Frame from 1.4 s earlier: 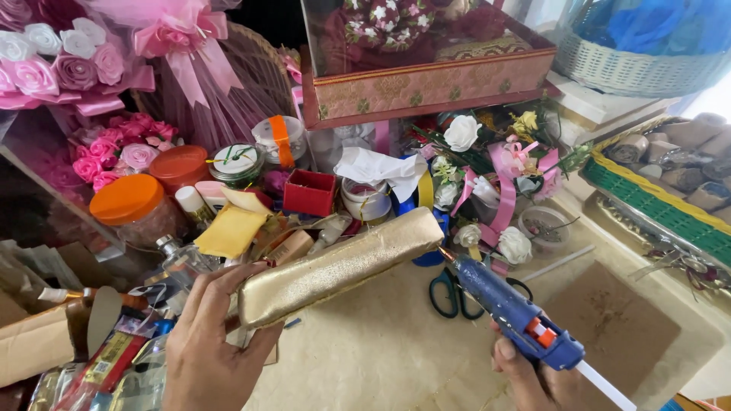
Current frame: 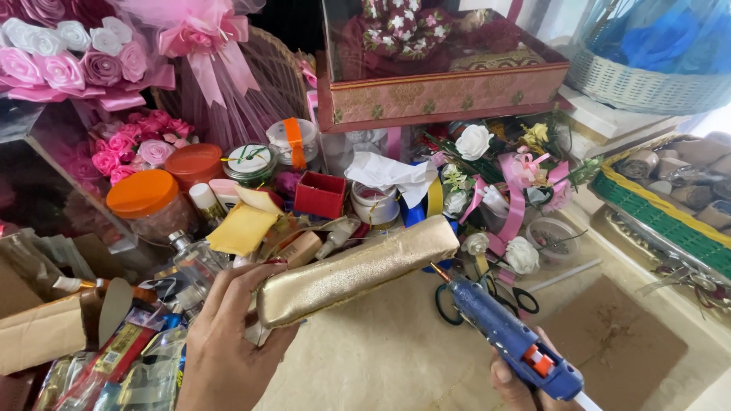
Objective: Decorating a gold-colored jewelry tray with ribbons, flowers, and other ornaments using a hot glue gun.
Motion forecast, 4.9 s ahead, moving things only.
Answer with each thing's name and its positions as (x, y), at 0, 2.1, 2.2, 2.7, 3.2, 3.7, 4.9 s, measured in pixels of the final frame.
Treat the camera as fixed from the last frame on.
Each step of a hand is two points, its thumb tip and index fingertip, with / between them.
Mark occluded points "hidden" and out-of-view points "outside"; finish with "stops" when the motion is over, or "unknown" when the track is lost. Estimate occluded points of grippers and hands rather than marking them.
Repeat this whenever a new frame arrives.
gold jewelry tray: (356, 272) (385, 299) (386, 297) (373, 262) (369, 254) (365, 253) (379, 341)
blue hot glue gun: (511, 337) (645, 353) (631, 351) (610, 339) (612, 335) (614, 330) (606, 343)
left hand: (295, 314)/(281, 268) (330, 356)/(332, 327) (334, 354)/(317, 314) (310, 309)/(289, 264) (305, 298)/(283, 254) (301, 299)/(292, 245) outside
right hand: (508, 359)/(519, 329) (648, 363)/(669, 353) (637, 382)/(652, 365) (616, 373)/(633, 343) unknown

